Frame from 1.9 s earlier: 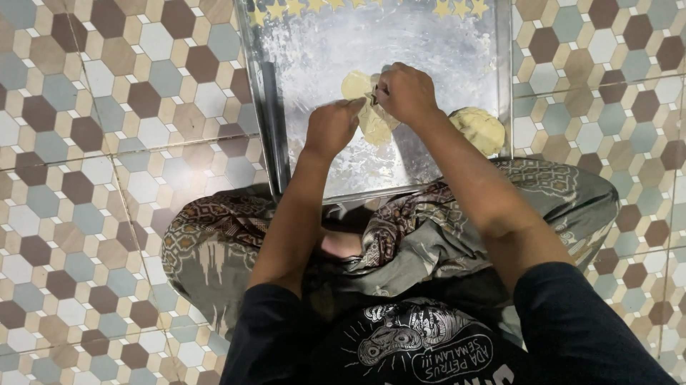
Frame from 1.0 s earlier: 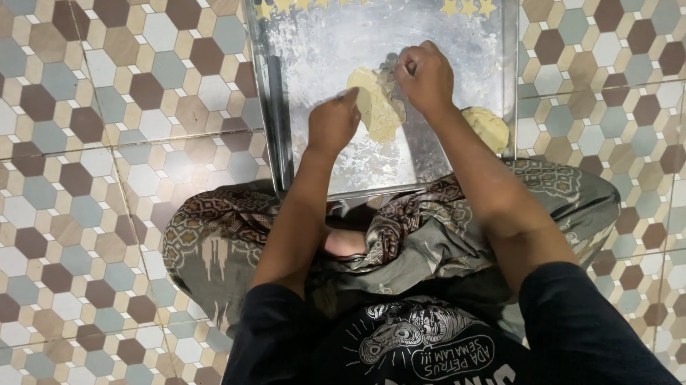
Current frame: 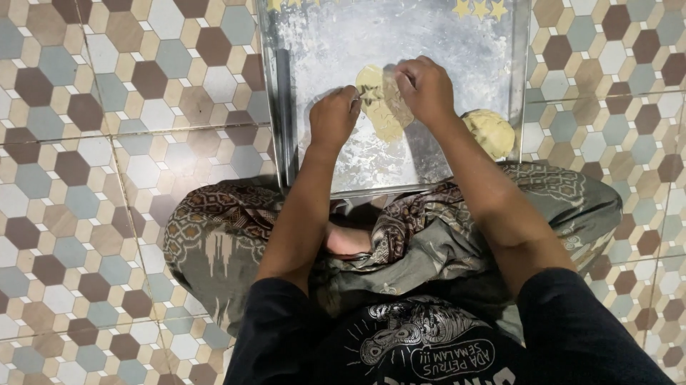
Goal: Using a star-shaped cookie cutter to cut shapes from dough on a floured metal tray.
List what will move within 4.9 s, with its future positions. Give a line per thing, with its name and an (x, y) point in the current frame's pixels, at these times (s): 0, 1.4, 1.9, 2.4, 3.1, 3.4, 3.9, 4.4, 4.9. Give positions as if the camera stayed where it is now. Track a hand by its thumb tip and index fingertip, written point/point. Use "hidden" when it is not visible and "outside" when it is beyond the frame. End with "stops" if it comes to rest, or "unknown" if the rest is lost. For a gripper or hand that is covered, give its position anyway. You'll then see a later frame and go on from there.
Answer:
left hand: (354, 105)/(352, 99) (361, 106)/(361, 105) (360, 107)/(360, 107) (358, 110)/(356, 112) (364, 108)/(361, 99) (366, 107)/(361, 103) (368, 111)/(360, 108) (369, 113)/(359, 101) (359, 114)/(359, 112)
right hand: (402, 76)/(398, 74) (388, 105)/(378, 95) (380, 109)/(375, 95) (378, 111)/(371, 97) (388, 100)/(393, 97) (388, 103)/(392, 96) (388, 99)/(391, 97) (382, 99)/(384, 106) (377, 104)/(382, 110)

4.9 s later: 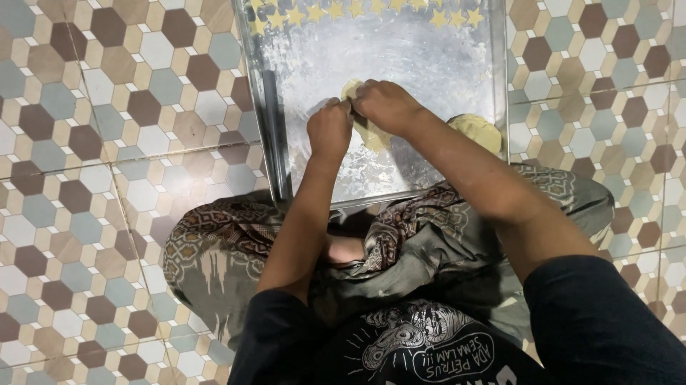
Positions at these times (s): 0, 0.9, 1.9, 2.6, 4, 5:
metal star cookie cutter: (352, 105) (353, 105) (351, 111) (362, 102) (352, 87) (354, 91)
left hand: (347, 117)/(347, 115) (345, 113)/(343, 113) (343, 125)/(342, 121) (334, 125)/(331, 123) (332, 114)/(332, 101) (344, 106)/(343, 104)
right hand: (363, 106)/(368, 111) (366, 117)/(365, 116) (363, 120)/(361, 110) (363, 108)/(364, 100) (389, 78)/(378, 73) (369, 91)/(362, 84)

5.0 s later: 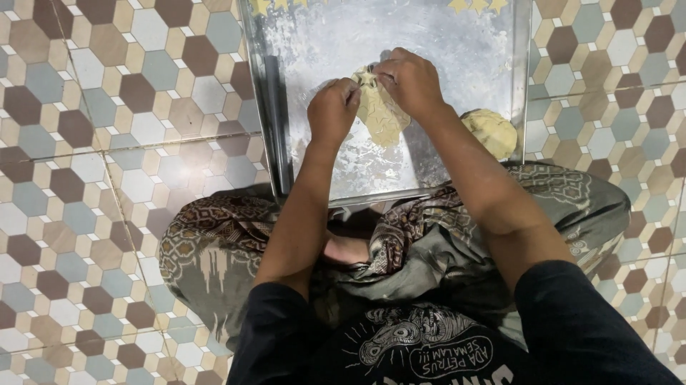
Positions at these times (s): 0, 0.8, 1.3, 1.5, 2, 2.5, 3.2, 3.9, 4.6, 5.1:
left hand: (355, 95)/(355, 92) (350, 91)/(354, 75) (352, 88)/(351, 82) (351, 86)/(352, 82) (360, 93)/(356, 76) (362, 93)/(360, 85) stops
right hand: (382, 79)/(376, 72) (384, 82)/(378, 79) (379, 80)/(374, 73) (381, 77)/(372, 67) (378, 93)/(372, 71) (381, 90)/(374, 77) (380, 81)/(375, 78) (383, 88)/(372, 79) stops

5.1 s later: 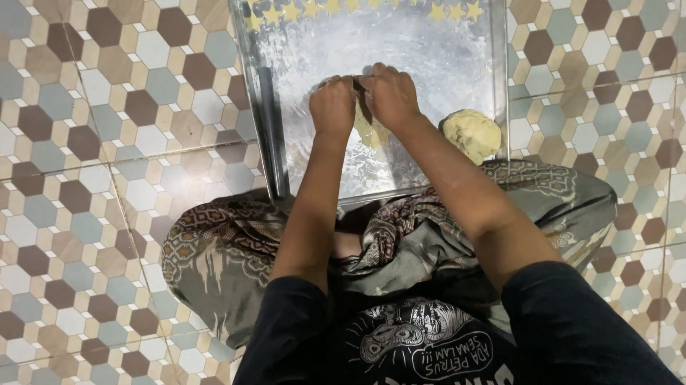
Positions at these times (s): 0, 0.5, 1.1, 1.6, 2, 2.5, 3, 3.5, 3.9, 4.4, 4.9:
metal star cookie cutter: (356, 82) (357, 88) (314, 122) hidden hidden hidden (302, 133) stops
small metal blade: hidden hidden (401, 103) (381, 84) (376, 77) (376, 95) (382, 110) (386, 117) stops
small dough scrap: hidden hidden hidden hidden hidden (364, 89) (371, 110) (361, 186) stops
left hand: (347, 90)/(347, 89) (350, 96)/(347, 87) (314, 134)/(306, 124) (306, 116)/(303, 94) (312, 112)/(311, 87) (321, 96)/(326, 66) (368, 114)/(370, 111) (337, 154)/(341, 142) (342, 150)/(345, 141) (345, 148)/(347, 139) (346, 138)/(347, 129)
right hand: (370, 89)/(363, 83) (410, 105)/(416, 72) (407, 112)/(409, 98) (385, 86)/(379, 81) (375, 85)/(377, 80) (374, 88)/(374, 87) (386, 102)/(381, 101) (392, 122)/(385, 110) (383, 122)/(385, 114) (388, 116)/(388, 116) (390, 114)/(390, 114)

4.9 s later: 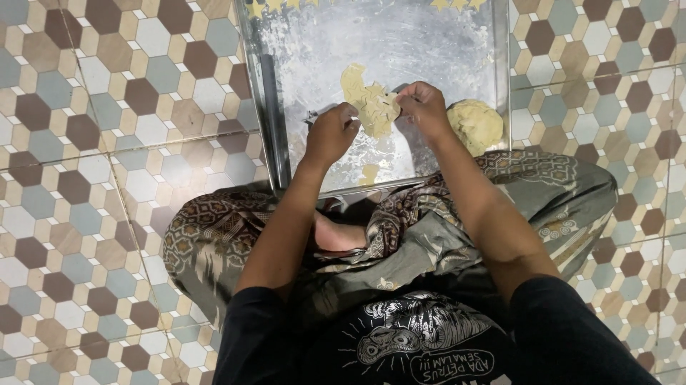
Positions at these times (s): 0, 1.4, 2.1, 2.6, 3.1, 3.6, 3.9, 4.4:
small metal blade: (396, 98) (392, 104) (395, 105) (405, 101) (408, 96) (417, 92) (418, 94) (410, 94)
cut dough star: (390, 104) (389, 108) (396, 103) (396, 95) (396, 98) (401, 102) (406, 106) (396, 104)
left hand: (356, 124)/(356, 114) (386, 124)/(395, 127) (382, 134)/(382, 136) (386, 147)/(388, 145) (374, 139)/(376, 130) (379, 146)/(379, 131) (381, 100)/(381, 89) (383, 106)/(388, 96)
right hand: (400, 99)/(400, 99) (401, 98)/(401, 100) (409, 95)/(408, 97) (415, 92)/(413, 92) (414, 92)/(411, 90) (408, 101)/(410, 87) (416, 109)/(412, 86) (414, 116)/(413, 89)

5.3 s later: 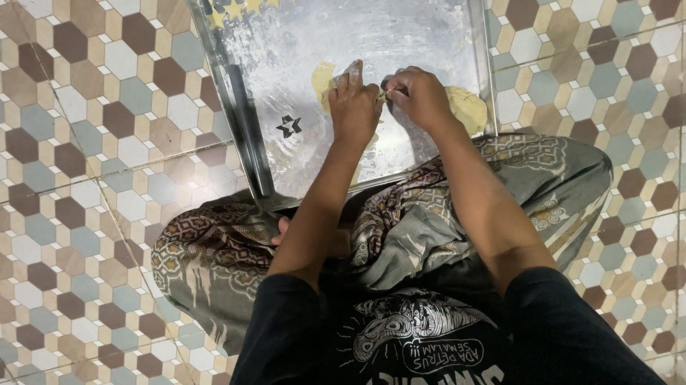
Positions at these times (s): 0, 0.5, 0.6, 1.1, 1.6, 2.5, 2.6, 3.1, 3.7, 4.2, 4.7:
small metal blade: (386, 92) (384, 88) (383, 86) (383, 72) (395, 62) (389, 55) (390, 55) (388, 53) (372, 87) (372, 100) (372, 116)
cut dough star: (381, 95) (371, 90) (368, 89) (353, 72) outside outside outside outside stops
left hand: (379, 101)/(373, 96) (370, 95)/(368, 93) (366, 90)/(363, 87) (356, 72)/(351, 59) outside (392, 1)/outside outside outside (219, 136)/(213, 123) (266, 130)/(265, 118) (273, 136)/(276, 121)
right hand: (394, 96)/(391, 94) (390, 91)/(390, 87) (393, 91)/(390, 85) (399, 85)/(390, 73) (405, 77)/(399, 65) (393, 73)/(390, 59) (393, 71)/(390, 60) (397, 70)/(392, 57) (376, 92)/(374, 86) (383, 107)/(381, 98) (379, 128)/(377, 124)

